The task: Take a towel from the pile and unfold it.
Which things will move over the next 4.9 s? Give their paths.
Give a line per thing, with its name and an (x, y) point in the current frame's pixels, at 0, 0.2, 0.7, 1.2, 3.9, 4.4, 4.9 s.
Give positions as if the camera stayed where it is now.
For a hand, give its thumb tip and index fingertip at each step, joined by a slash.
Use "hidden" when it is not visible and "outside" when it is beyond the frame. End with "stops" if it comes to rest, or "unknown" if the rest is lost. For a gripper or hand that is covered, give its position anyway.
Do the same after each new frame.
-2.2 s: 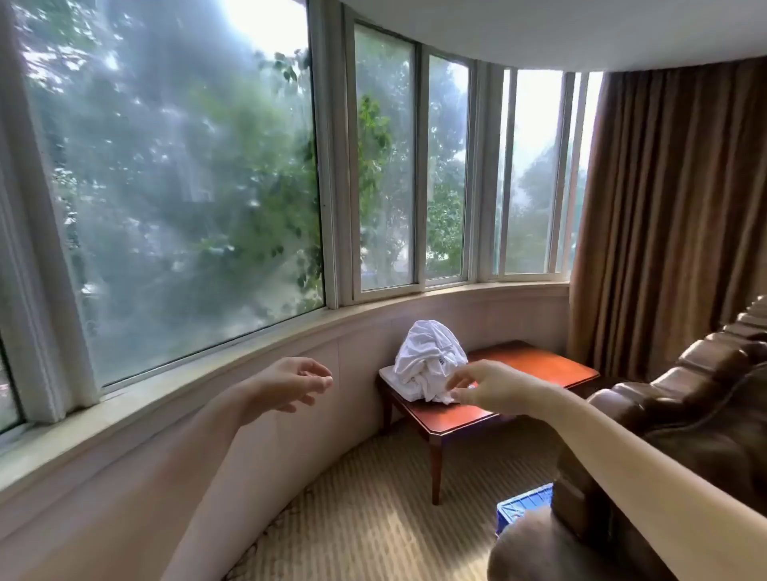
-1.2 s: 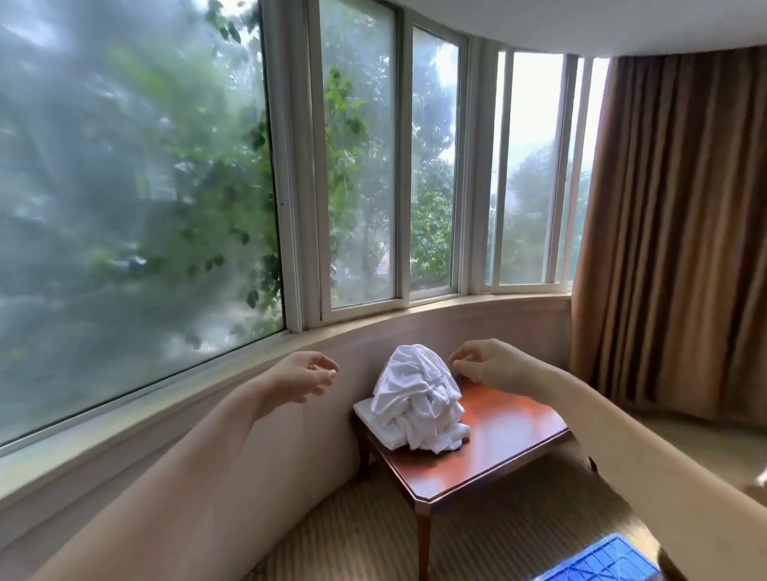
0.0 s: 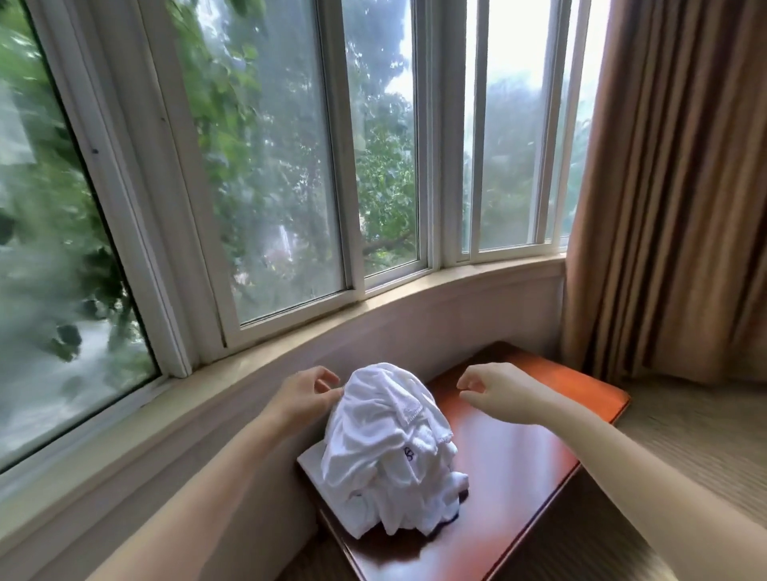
bunch of white towels: (393, 441) (393, 441) (393, 441) (393, 441) (415, 373) (469, 355) (476, 393)
left hand: (343, 390)/(339, 385) (375, 368)/(373, 363) (422, 333)/(420, 331) (374, 338)/(373, 337) unknown
right hand: (460, 391)/(459, 388) (484, 367)/(480, 364) (509, 332)/(502, 329) (442, 322)/(436, 322) (420, 336)/(419, 333) (477, 316)/(475, 314) (486, 352)/(486, 352)

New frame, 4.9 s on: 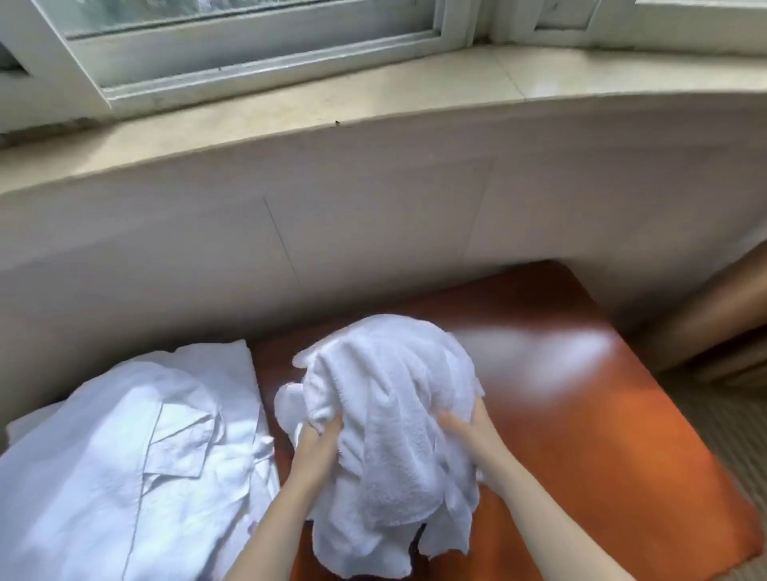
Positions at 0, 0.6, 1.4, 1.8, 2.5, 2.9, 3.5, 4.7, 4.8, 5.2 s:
bunch of white towels: (386, 437) (300, 372) (300, 372) (300, 372) (300, 372) (300, 372) (300, 372) (300, 372) (300, 372) hidden
white towel bundle with red flower: (126, 479) (126, 479) (170, 499) (164, 505) (401, 415) (408, 431) (400, 389) stops
heap of crumpled white towels: hidden hidden hidden hidden (149, 521) (149, 521) (149, 521) (162, 499) (157, 481) (285, 301)
left hand: (343, 412)/(346, 427) (205, 492)/(212, 477) (6, 507)/outside outside/(13, 499) (335, 421)/(309, 398) (359, 429)/(331, 414) (74, 554)/(29, 560) (86, 526)/(95, 522) (78, 490)/(91, 497) (206, 304)/(245, 308)
right hand: (428, 400)/(448, 373) (371, 422)/(387, 401) (133, 463)/(219, 420) (135, 467)/(156, 438) (411, 386)/(445, 353) (432, 392)/(483, 365) (209, 428)/(225, 380) (85, 500)/(118, 429) (71, 469)/(95, 406) (186, 252)/(243, 171)

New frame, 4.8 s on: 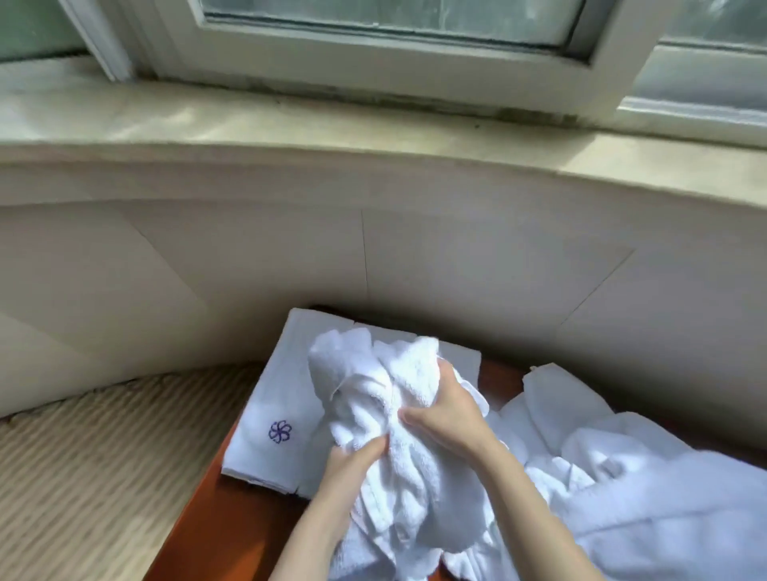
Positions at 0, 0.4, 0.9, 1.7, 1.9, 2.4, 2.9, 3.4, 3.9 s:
heap of crumpled white towels: (398, 443) (737, 408) (672, 549) (654, 564) (639, 545) stops
left hand: (398, 435)/(378, 434) outside outside/(668, 537) outside/(589, 579) outside (230, 569)/outside (280, 495)/(260, 456) (272, 506)/(258, 454) (379, 503)/(384, 479)
right hand: (402, 412)/(423, 362) outside outside outside outside outside (445, 547)/(459, 537) (429, 549)/(445, 529) (431, 538)/(450, 520)

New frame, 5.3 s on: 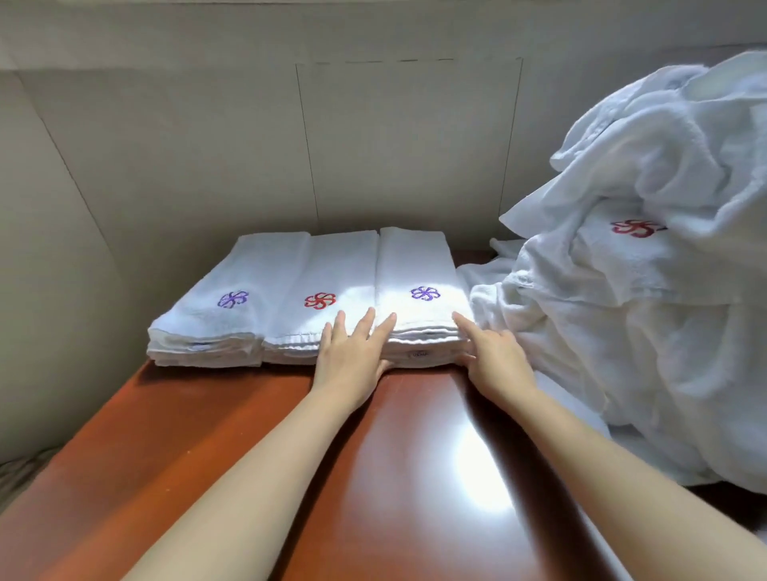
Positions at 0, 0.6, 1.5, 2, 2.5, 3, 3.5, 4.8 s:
white hand towel with embroidered flower: hidden outside outside outside outside outside outside (340, 499)
left hand: (394, 356)/(391, 305) (403, 343)/(396, 313) outside outside outside outside outside (275, 474)/(280, 447)
right hand: (463, 350)/(452, 306) (491, 346)/(476, 301) outside outside outside outside outside (529, 499)/(501, 456)

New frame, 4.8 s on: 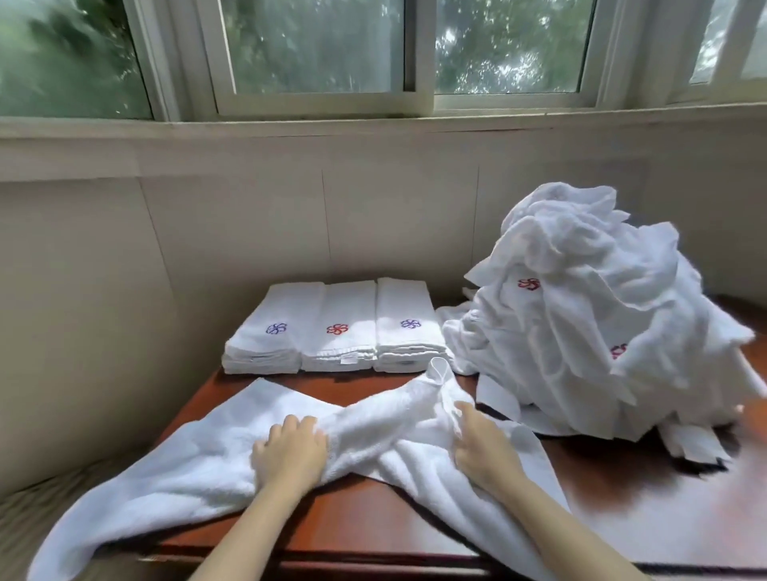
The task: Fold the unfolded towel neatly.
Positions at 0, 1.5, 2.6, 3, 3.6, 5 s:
white hand towel with embroidered flower: (354, 446) (371, 319) (357, 462) (352, 464) (338, 475) (345, 497)
left hand: (314, 428)/(315, 418) (150, 184)/(150, 170) (288, 398)/(272, 382) (287, 392)/(267, 377) (191, 394)/(192, 394) (356, 416)/(352, 405)
right hand: (467, 442)/(452, 420) (583, 82)/(590, 81) (422, 388)/(425, 390) (417, 366)/(421, 369) (438, 376)/(442, 365) (524, 430)/(519, 389)

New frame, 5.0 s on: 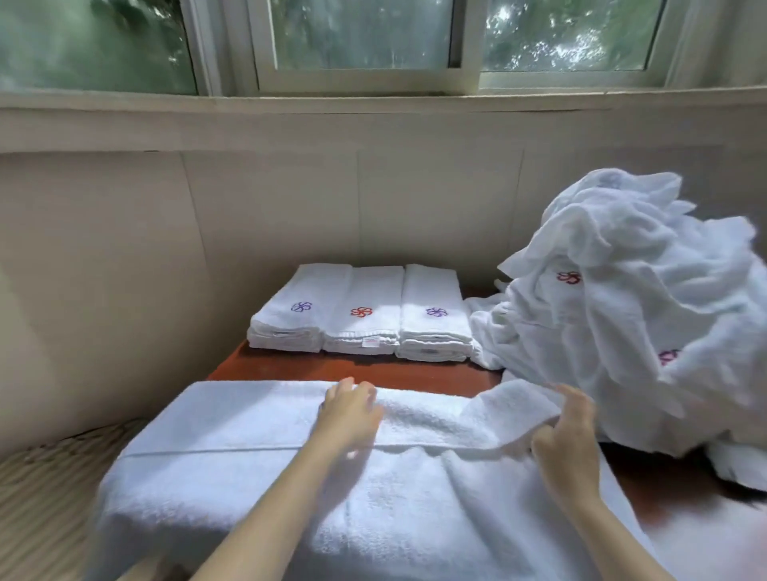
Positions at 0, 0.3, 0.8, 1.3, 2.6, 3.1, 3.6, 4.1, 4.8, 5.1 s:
heap of crumpled white towels: (635, 305) (635, 305) (654, 304) (657, 297) (664, 292) stops
white hand towel with embroidered flower: (360, 479) (367, 464) (422, 447) (422, 447) (424, 439) (416, 447) (420, 448) (402, 445) (399, 448) (394, 444)
left hand: (375, 400)/(372, 388) (516, 438)/(504, 405) (568, 397)/(552, 384) (621, 383)/(614, 384) (434, 392)/(420, 354) (412, 399)/(411, 402) (431, 394)/(407, 418) (400, 405)/(395, 380) (233, 414)/(238, 395) (228, 413)/(226, 417)
right hand: (554, 433)/(551, 388) (595, 457)/(591, 435) (592, 393)/(654, 350) (655, 377)/(702, 333) (601, 387)/(594, 375) (575, 396)/(598, 387) (616, 408)/(629, 412) (532, 401)/(534, 381) (411, 405)/(410, 403) (396, 415)/(394, 417)

